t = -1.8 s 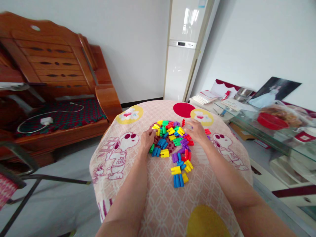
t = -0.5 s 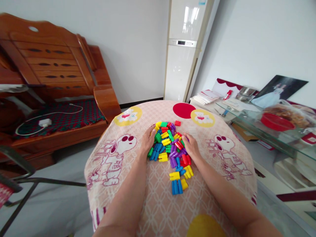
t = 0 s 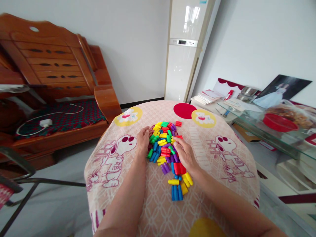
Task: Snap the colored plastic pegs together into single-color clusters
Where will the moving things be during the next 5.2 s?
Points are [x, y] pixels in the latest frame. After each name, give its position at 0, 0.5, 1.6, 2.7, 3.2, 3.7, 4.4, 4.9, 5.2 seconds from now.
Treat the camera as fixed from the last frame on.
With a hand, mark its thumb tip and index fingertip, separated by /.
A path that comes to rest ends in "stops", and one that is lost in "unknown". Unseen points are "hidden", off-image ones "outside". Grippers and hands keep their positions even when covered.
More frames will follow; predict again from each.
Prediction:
yellow peg: hidden [157, 126] [178, 123] [218, 130] stops
yellow peg: hidden hidden hidden [161, 124] [162, 124] [188, 131] [226, 126] [221, 130] [220, 131]
left hand: [148, 130]/[150, 127] [150, 131]/[151, 126] [176, 125]/[172, 124] [159, 128]/[160, 128] [160, 127]/[157, 124] [184, 135]/[188, 130] [178, 127]/[180, 122] [167, 122]/[167, 118] [160, 121]/[160, 117]
right hand: [175, 143]/[171, 138] [192, 130]/[190, 129] [184, 128]/[181, 127] [204, 130]/[203, 127] [191, 132]/[188, 131] [185, 129]/[184, 131] [227, 129]/[225, 128] [223, 132]/[222, 132] [225, 131]/[222, 133]

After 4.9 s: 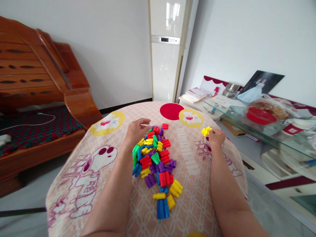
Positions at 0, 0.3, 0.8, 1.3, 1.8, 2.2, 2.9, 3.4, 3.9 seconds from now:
red peg: hidden [151, 135] [149, 134] [161, 132] [144, 133] [133, 140] [132, 141] stops
yellow peg: hidden hidden hidden [140, 141] [140, 141] [140, 141] [155, 132] [169, 134] [205, 130]
left hand: [151, 127]/[150, 122] [143, 127]/[143, 122] [150, 136]/[151, 134] [160, 136]/[161, 130] [146, 132]/[144, 131] [132, 139]/[135, 137] [155, 133]/[156, 129] [165, 136]/[167, 129] [154, 132]/[155, 127]
right hand: [211, 131]/[210, 131] [212, 130]/[210, 132] [190, 128]/[188, 130] [173, 132]/[171, 132] [163, 144]/[162, 140] [162, 147]/[161, 144] [166, 137]/[163, 132] [175, 133]/[172, 132] [204, 131]/[203, 131]

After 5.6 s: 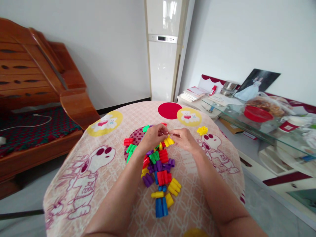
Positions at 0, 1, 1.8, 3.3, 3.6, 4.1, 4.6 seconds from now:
yellow peg: [168, 142] [206, 128] [206, 129] hidden hidden hidden hidden
yellow peg: [143, 151] [143, 151] [143, 148] hidden [207, 134] stops
left hand: [167, 137]/[167, 134] [147, 126]/[146, 123] [145, 147]/[144, 147] [153, 128]/[153, 127] [144, 129]/[144, 127] [142, 131]/[142, 129] [145, 130]/[145, 129]
right hand: [171, 138]/[167, 139] [211, 130]/[208, 129] [176, 130]/[173, 130] unknown

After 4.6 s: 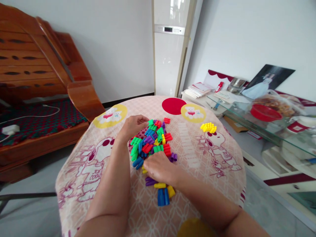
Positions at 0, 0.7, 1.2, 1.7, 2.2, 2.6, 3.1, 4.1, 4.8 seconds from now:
yellow peg: [145, 169] [166, 135] [180, 138] [184, 131] [204, 121] [205, 123] [205, 124] hidden hidden
yellow peg: [176, 180] [176, 180] [176, 180] [176, 180] [176, 180] [176, 180] [176, 180] [213, 134] [212, 132]
left hand: [149, 124]/[149, 123] [147, 122]/[146, 120] [147, 123]/[146, 121] [146, 122]/[145, 121] [143, 122]/[142, 120] [143, 122]/[143, 120] [141, 121]/[141, 118] stops
right hand: [148, 170]/[149, 171] [170, 139]/[168, 140] [184, 136]/[183, 137] [189, 129]/[188, 133] [209, 117]/[207, 119] [209, 119]/[207, 121] [182, 169]/[185, 170] [217, 136]/[212, 133] [216, 134]/[213, 134]

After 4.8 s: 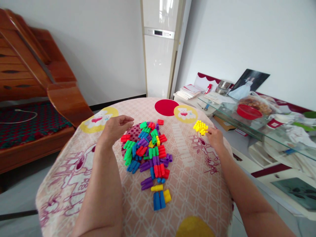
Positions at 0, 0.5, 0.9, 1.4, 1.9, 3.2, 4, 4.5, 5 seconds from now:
yellow peg: [157, 188] [157, 188] [154, 189] [181, 144] [200, 132] hidden hidden hidden hidden
yellow peg: [158, 141] [158, 141] [158, 141] [158, 141] [158, 141] [186, 128] [197, 128] hidden hidden
yellow peg: hidden hidden hidden hidden [152, 144] [152, 144] [152, 144] [151, 143] [175, 132]
right hand: [208, 133]/[205, 133] [199, 137]/[197, 136] [156, 192]/[160, 193] [183, 142]/[183, 144] [203, 133]/[200, 133] [188, 130]/[187, 130] [181, 135]/[180, 135] [148, 145]/[152, 144] unknown

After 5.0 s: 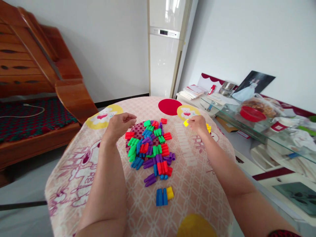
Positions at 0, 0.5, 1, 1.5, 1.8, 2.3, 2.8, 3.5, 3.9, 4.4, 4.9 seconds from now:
yellow peg: [178, 131] [197, 123] [197, 122] [199, 126] hidden hidden hidden hidden hidden hidden hidden
yellow peg: [170, 193] [170, 193] [170, 193] [170, 195] [175, 176] [198, 141] [197, 123] [195, 125] hidden hidden hidden
left hand: [137, 121]/[135, 119] [137, 121]/[136, 119] [136, 121]/[136, 119] [135, 121]/[135, 118] [136, 121]/[135, 119] [135, 121]/[134, 119] [133, 121]/[133, 119] [133, 121]/[133, 120] [134, 125]/[135, 123] [141, 128]/[144, 128] [151, 135]/[152, 135]

